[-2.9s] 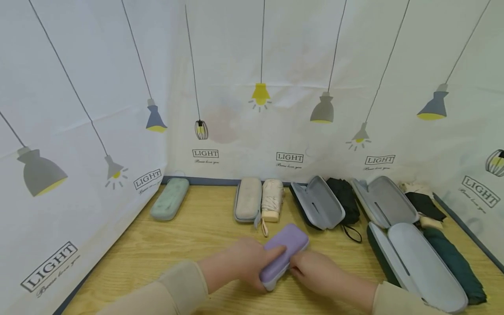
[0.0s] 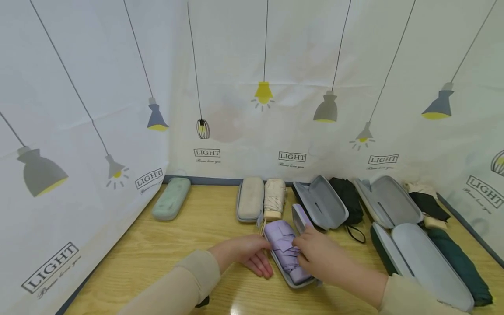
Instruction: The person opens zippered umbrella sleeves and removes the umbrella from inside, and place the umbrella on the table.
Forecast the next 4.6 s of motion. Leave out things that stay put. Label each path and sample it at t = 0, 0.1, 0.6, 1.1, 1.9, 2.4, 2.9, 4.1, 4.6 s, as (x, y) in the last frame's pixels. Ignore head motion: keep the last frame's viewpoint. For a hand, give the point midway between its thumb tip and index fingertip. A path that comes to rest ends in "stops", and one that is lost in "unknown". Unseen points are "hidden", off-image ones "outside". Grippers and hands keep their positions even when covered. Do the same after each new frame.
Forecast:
purple zippered umbrella case: (293, 254) (293, 254) (293, 253) (293, 252) (290, 250) (290, 256) (260, 262) (228, 258) (213, 250)
purple folded umbrella: (287, 250) (287, 250) (285, 248) (284, 248) (285, 245) (279, 247) (284, 237) (285, 264) (268, 263)
left hand: (271, 249) (272, 250) (271, 249) (272, 250) (271, 249) (263, 249) (239, 243) (210, 238) (197, 231)
right hand: (293, 246) (290, 248) (288, 256) (284, 250) (279, 252) (280, 252) (286, 238) (285, 265) (266, 266)

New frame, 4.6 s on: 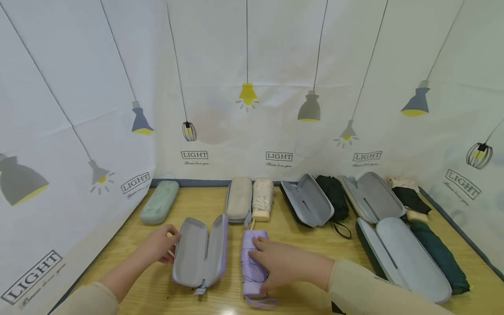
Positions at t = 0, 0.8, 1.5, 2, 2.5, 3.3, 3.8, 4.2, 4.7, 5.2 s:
purple zippered umbrella case: (201, 252) (187, 243) (182, 224) (185, 213) (188, 205) stops
purple folded umbrella: (254, 262) (221, 257) (208, 239) (211, 217) (214, 208) stops
mint green zippered umbrella case: (160, 202) (160, 202) (160, 202) (160, 202) (160, 202) (160, 202) (159, 202) (157, 204) (153, 221) (142, 236)
left hand: (184, 233) (176, 228) (168, 214) (169, 211) (174, 202) (164, 201) (167, 212) (165, 213) (154, 227) (139, 235)
right hand: (254, 265) (220, 265) (209, 246) (215, 225) (221, 223) (227, 220) (247, 244) (256, 263) (265, 268) (266, 272)

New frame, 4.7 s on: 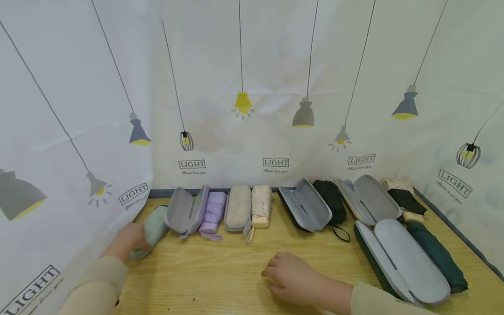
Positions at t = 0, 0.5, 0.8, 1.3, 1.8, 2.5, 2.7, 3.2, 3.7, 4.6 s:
mint green zippered umbrella case: (152, 230) (141, 245) (138, 252) (142, 258) (174, 261) (238, 258) (253, 258) (286, 263) (286, 265) (274, 259)
left hand: (152, 237) (138, 245) (133, 252) (135, 261) (163, 261) (225, 253) (240, 251) (269, 252) (271, 253) (261, 256)
right hand: (265, 274) (267, 278) (266, 280) (265, 271) (264, 268) (278, 264) (288, 257) (309, 248) unknown

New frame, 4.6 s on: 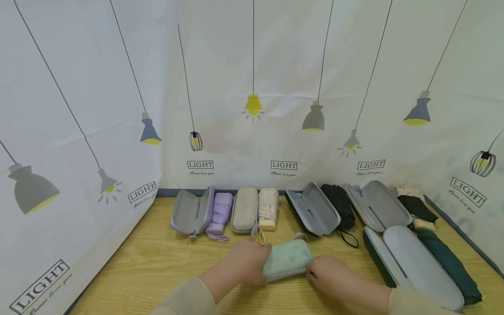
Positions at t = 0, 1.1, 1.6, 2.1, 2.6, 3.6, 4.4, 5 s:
mint green zippered umbrella case: (283, 262) (287, 273) (287, 274) (293, 277) (292, 278) (277, 262) (279, 266) (281, 265)
left hand: (268, 258) (284, 276) (291, 260) (288, 262) (281, 268) (270, 258) (281, 275) (286, 269)
right hand: (307, 275) (309, 267) (307, 272) (314, 282) (321, 271) (303, 271) (295, 272) (291, 275)

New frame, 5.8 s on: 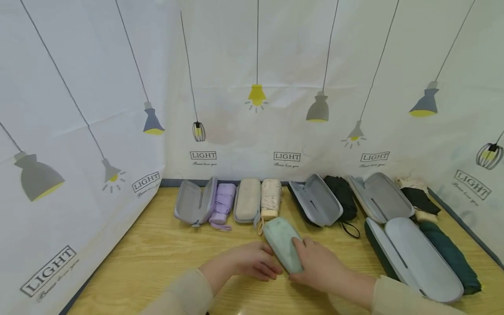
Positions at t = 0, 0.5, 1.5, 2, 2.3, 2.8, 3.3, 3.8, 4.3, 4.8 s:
mint green zippered umbrella case: (286, 248) (292, 253) (300, 253) (305, 249) (306, 247) (305, 248) (291, 255) (280, 255) (260, 254) (259, 255)
mint green folded umbrella: hidden hidden (290, 252) (288, 249) (287, 249) (286, 249) (287, 247) (301, 238) (316, 242) (303, 253)
right hand: (289, 253) (296, 250) (291, 247) (283, 246) (283, 245) (281, 243) (286, 236) (299, 219) (312, 225) (298, 234)

